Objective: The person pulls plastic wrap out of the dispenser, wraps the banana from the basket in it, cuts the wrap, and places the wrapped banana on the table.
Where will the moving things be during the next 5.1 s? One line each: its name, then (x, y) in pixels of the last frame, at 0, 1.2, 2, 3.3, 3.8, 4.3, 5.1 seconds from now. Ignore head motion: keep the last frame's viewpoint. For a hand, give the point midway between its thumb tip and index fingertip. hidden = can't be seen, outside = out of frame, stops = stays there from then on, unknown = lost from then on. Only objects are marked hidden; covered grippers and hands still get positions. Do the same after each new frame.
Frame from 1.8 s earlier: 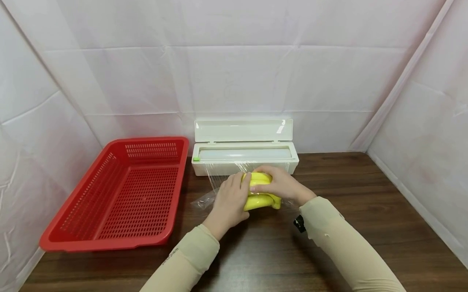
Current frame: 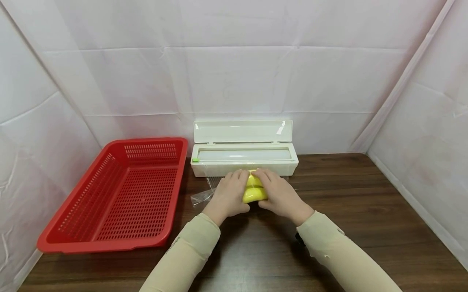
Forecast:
yellow banana bunch: (253, 189) (252, 191) (252, 197) (253, 203) (255, 204) (254, 201) (252, 198)
clear plastic wrap sheet: (243, 176) (245, 177) (246, 179) (248, 184) (249, 184) (248, 183) (248, 179)
left hand: (249, 188) (249, 192) (249, 197) (250, 206) (250, 206) (250, 203) (249, 196)
right hand: (258, 185) (256, 188) (256, 193) (258, 201) (259, 201) (256, 199) (254, 195)

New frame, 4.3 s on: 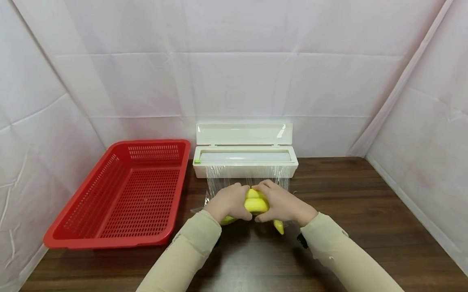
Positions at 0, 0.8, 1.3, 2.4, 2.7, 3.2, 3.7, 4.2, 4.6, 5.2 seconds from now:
left hand: (250, 204) (249, 197) (248, 191) (250, 194) (251, 195) (253, 198) (255, 191) (244, 181) (238, 177) (230, 174)
right hand: (256, 200) (254, 196) (254, 191) (252, 192) (253, 193) (253, 194) (252, 193) (254, 191) (258, 187) (267, 182)

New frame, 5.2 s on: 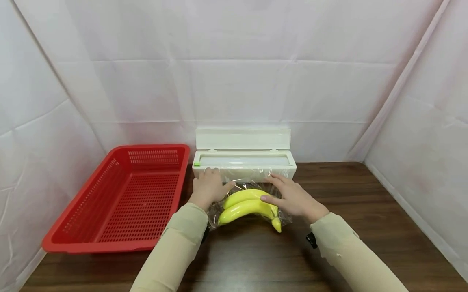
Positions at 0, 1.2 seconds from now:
left hand: (229, 178) (216, 168)
right hand: (265, 186) (282, 176)

